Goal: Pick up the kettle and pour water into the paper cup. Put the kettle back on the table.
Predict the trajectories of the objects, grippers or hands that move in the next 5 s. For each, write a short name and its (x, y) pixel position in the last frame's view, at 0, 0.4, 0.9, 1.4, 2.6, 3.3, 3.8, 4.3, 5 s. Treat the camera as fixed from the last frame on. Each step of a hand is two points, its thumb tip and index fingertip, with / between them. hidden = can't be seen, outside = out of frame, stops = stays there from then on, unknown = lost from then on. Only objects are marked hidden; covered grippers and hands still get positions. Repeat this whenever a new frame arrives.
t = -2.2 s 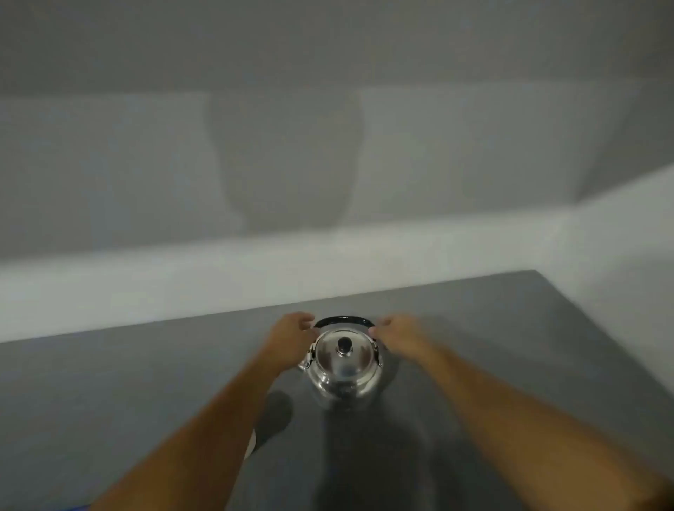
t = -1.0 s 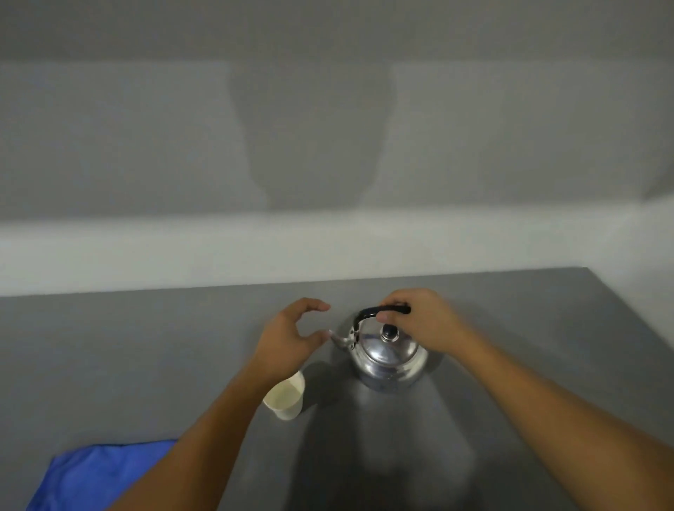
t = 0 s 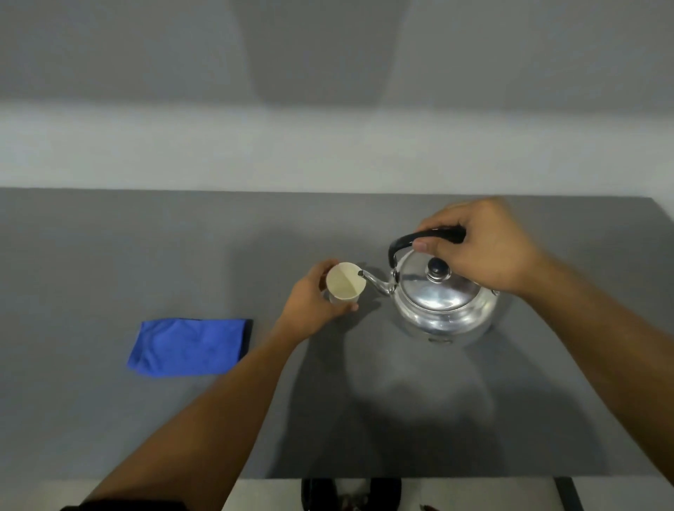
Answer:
silver kettle with black handle: (442, 295) (448, 289) (449, 277) (450, 274) (452, 270) (449, 268) (448, 288) (444, 294) (445, 260)
left hand: (356, 309)/(342, 267) (358, 312)/(343, 275) (358, 314)/(342, 276) (358, 314)/(343, 275) (358, 313)/(341, 274) (357, 314)/(343, 276) (358, 315)/(343, 277) (363, 314)/(340, 264) (428, 233)/(435, 218)
right hand: (416, 244)/(412, 238) (400, 250)/(397, 249) (387, 252)/(387, 253) (386, 249)/(388, 254) (391, 245)/(399, 249) (389, 244)/(400, 244) (396, 257)/(396, 258) (424, 255)/(435, 251) (472, 230)/(459, 215)

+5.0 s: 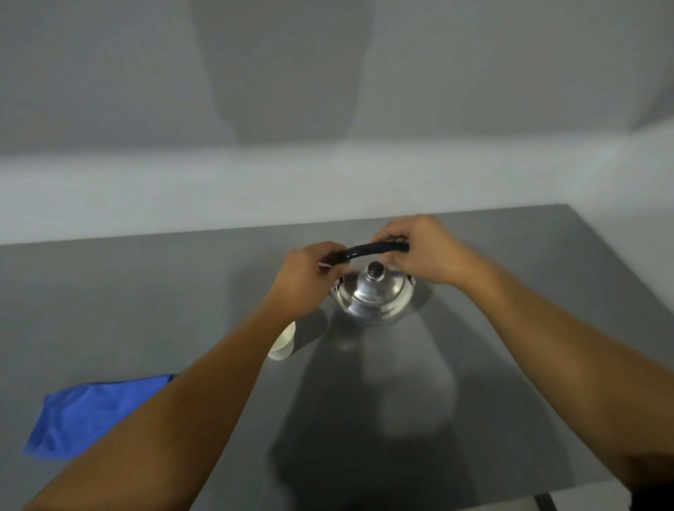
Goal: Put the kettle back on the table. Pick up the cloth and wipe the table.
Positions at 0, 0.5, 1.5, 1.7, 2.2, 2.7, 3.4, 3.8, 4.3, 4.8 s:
folded blue cloth: (95, 415) (95, 415) (95, 415) (95, 415) (95, 415) (85, 427) (165, 500) (282, 503) (287, 491) (324, 472)
left hand: (346, 266)/(350, 251) (347, 252)/(350, 246) (307, 270)/(315, 264) (263, 303)/(270, 296) (135, 408)/(143, 390) (71, 434)/(61, 400) (148, 501)/(144, 478) (259, 501)/(256, 464) (172, 484)/(168, 442) (171, 485)/(169, 440)
right hand: (387, 260)/(372, 246) (385, 252)/(376, 236) (368, 248)/(363, 236) (326, 269)/(319, 261) (194, 386)/(193, 372) (129, 416)/(133, 422) (226, 476)/(225, 476) (334, 484)/(330, 479) (245, 488)/(283, 443) (314, 477)/(309, 442)

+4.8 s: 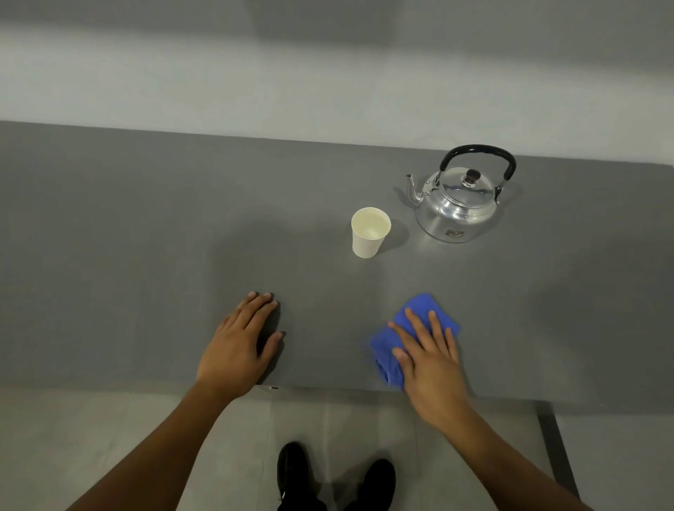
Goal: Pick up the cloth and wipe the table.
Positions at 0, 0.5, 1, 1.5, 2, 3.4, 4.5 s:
folded blue cloth: (413, 339) (419, 346) (378, 333) (363, 317) (391, 320) (312, 325) (321, 306)
left hand: (279, 330)/(272, 301) (278, 330)/(273, 300) (277, 330)/(272, 300) (282, 338)/(271, 296) (282, 341)/(273, 296) (283, 340)/(273, 296) (348, 299)/(327, 264)
right hand: (397, 347)/(391, 324) (412, 359)/(411, 327) (374, 345)/(362, 321) (360, 330)/(345, 308) (365, 303)/(372, 275) (308, 327)/(291, 304) (375, 323)/(383, 290)

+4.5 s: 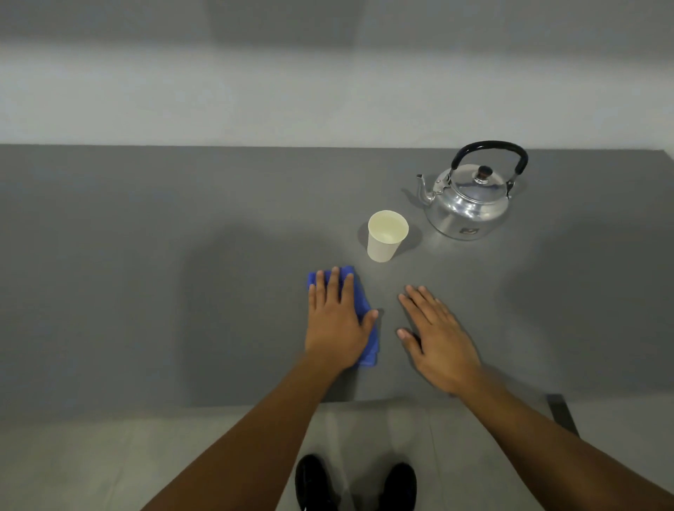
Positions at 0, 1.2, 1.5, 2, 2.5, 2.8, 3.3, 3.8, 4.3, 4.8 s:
folded blue cloth: (345, 315) (281, 307) (333, 286) (293, 277) (303, 324) (303, 265) (271, 323) (346, 327) (371, 347) (424, 327)
left hand: (372, 306)/(346, 271) (292, 313)/(299, 289) (353, 284)/(352, 255) (310, 277)/(306, 257) (308, 333)/(322, 309) (319, 261)/(317, 239) (278, 328)/(288, 303) (362, 324)/(359, 293) (349, 338)/(369, 303) (339, 333)/(338, 301)
right hand: (401, 328)/(405, 294) (403, 325)/(398, 294) (403, 326)/(398, 293) (404, 325)/(399, 293) (404, 325)/(399, 294) (403, 324)/(398, 293) (403, 325)/(398, 294) (406, 322)/(399, 295) (384, 324)/(387, 298) (433, 331)/(423, 305)

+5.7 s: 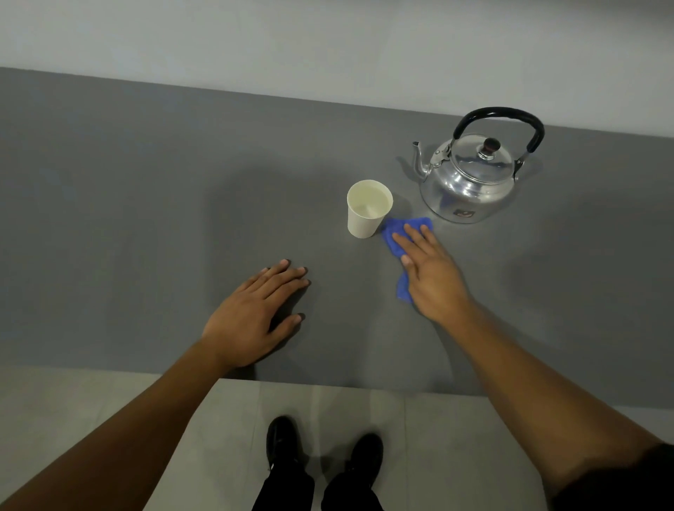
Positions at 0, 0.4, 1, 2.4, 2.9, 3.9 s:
folded blue cloth: (408, 253) (419, 261) (396, 282) (360, 317) (361, 321) (201, 251)
left hand: (299, 311)/(306, 277) (299, 312)/(305, 276) (300, 312)/(302, 272) (326, 294)/(318, 271) (322, 295)/(325, 287) (155, 231)/(147, 223)
right hand: (408, 257)/(400, 236) (412, 267)/(414, 238) (392, 291)/(393, 258) (406, 311)/(409, 292) (400, 331)/(406, 328) (240, 242)/(242, 232)

